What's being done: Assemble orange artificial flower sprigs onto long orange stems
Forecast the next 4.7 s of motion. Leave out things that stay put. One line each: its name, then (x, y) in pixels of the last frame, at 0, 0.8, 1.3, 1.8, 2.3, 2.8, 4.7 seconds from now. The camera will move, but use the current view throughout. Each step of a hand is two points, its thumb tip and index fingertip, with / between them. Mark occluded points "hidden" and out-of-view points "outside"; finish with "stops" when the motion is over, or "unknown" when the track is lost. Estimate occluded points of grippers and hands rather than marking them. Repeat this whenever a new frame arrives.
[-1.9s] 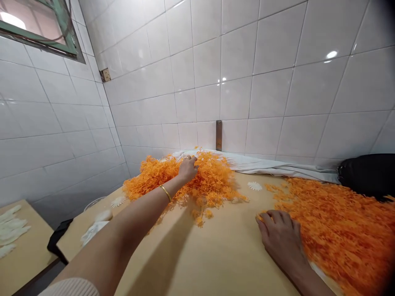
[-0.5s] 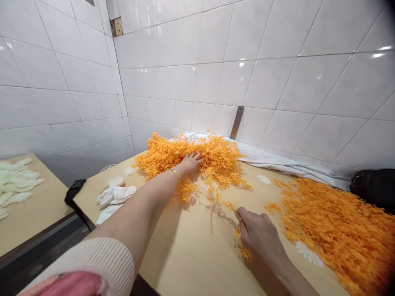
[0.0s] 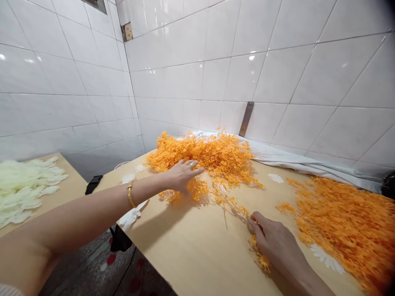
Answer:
orange artificial flower branch: (238, 211) (300, 267) (286, 265) (280, 280) (261, 257) (289, 257) (245, 227)
left hand: (192, 197)/(204, 169) (182, 185)/(185, 172) (222, 244)/(232, 214) (234, 227)/(254, 218) (241, 229)/(240, 235) (280, 242)/(261, 228) (272, 216)/(266, 215)
right hand: (252, 220)/(255, 230) outside outside (296, 247)/(303, 263) (378, 267)/(386, 275) (315, 223)/(319, 229) (271, 225)/(271, 220)

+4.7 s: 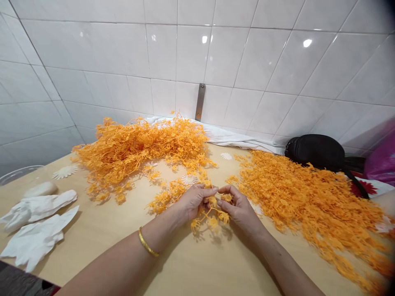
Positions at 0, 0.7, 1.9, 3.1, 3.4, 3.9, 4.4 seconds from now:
orange artificial flower branch: (201, 206) (200, 209) (185, 191) (200, 200) stops
left hand: (219, 190)/(216, 191) (224, 201)/(221, 204) (204, 173)/(201, 177) (221, 196)/(218, 197) (224, 199)/(218, 204) (220, 192)/(222, 195) (217, 188)/(219, 191)
right hand: (219, 198)/(220, 194) (221, 195)/(220, 200) (222, 201)/(222, 203) (219, 196)/(217, 198) (220, 194)/(218, 200) (224, 187)/(222, 195) (253, 181)/(252, 174)

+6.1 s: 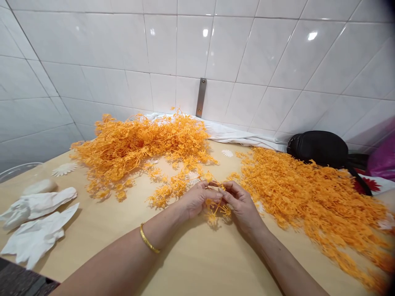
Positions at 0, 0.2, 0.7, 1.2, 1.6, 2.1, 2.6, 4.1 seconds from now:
orange artificial flower branch: (204, 200) (204, 198) (203, 199) (203, 200) (205, 201) (204, 201) (190, 189) (199, 195)
left hand: (224, 197)/(223, 189) (219, 199)/(220, 187) (223, 202)/(226, 197) (223, 193)/(217, 194) (224, 196)/(217, 196) (218, 202)/(219, 200) (208, 186)/(207, 185) (221, 192)/(218, 199)
right hand: (222, 190)/(221, 189) (223, 189)/(226, 195) (221, 190)/(224, 192) (225, 186)/(230, 192) (225, 188)/(222, 187) (219, 194)/(226, 203) (222, 195)/(228, 204) (220, 187)/(218, 198)

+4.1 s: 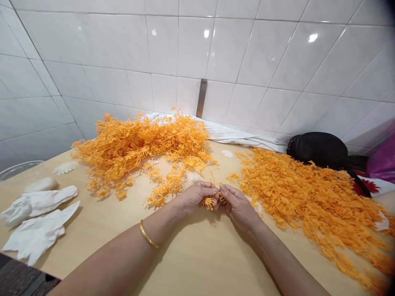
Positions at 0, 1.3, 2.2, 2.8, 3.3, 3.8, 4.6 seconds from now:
orange artificial flower branch: (199, 194) (196, 190) (191, 183) (186, 183) (190, 184) (183, 183) (194, 192)
left hand: (221, 192)/(218, 199) (220, 189)/(217, 193) (208, 175)/(208, 176) (213, 181)/(210, 182) (214, 180)/(214, 181) (211, 177)/(208, 179) (223, 208)/(221, 208)
right hand: (219, 186)/(218, 198) (217, 197)/(214, 199) (212, 195)/(214, 198) (201, 190)/(205, 193) unknown

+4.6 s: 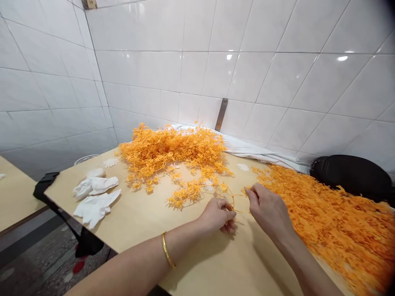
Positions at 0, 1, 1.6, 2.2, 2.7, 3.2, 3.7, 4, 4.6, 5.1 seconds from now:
orange artificial flower branch: (211, 197) (227, 204) (225, 197) (220, 195) (223, 189) (224, 186) (227, 192) (222, 196) (227, 209) (222, 210)
left hand: (238, 216)/(236, 216) (247, 215)/(246, 212) (242, 205)/(242, 209) (235, 214)/(236, 216) (230, 206)/(232, 212) (230, 191)/(225, 199) (233, 189)/(234, 196) (234, 185)/(234, 193) (236, 191)/(235, 197) (238, 196)/(230, 201)
right hand: (252, 191)/(255, 199) (244, 198)/(239, 196) (246, 203)/(240, 199) (246, 211)/(238, 211) (281, 222)/(291, 240) (251, 193)/(252, 201) (244, 187)/(243, 190) (234, 199)/(227, 197) (236, 195)/(233, 201) (238, 197)/(238, 206)

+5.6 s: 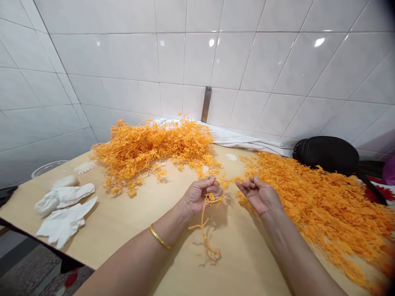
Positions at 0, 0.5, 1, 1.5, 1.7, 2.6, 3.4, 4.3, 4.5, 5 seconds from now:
orange artificial flower branch: (209, 201) (221, 201) (223, 198) (223, 202) (226, 205) (227, 205) (217, 209) (220, 209) stops
left hand: (218, 180)/(214, 184) (219, 180)/(218, 183) (213, 177)/(216, 181) (223, 185)/(225, 191) (225, 188)/(226, 193) (230, 188)/(228, 196) (219, 184)/(220, 185) (225, 189)/(222, 187) (224, 184)/(223, 189) (224, 184)/(221, 193)
right hand: (244, 172)/(248, 184) (220, 188)/(221, 193) (222, 184)/(225, 189) (239, 180)/(240, 177) (235, 180)/(232, 177) (256, 175)/(257, 173) (225, 187)/(224, 180) (228, 186)/(226, 184) (226, 188)/(222, 187) (224, 191)/(223, 197)

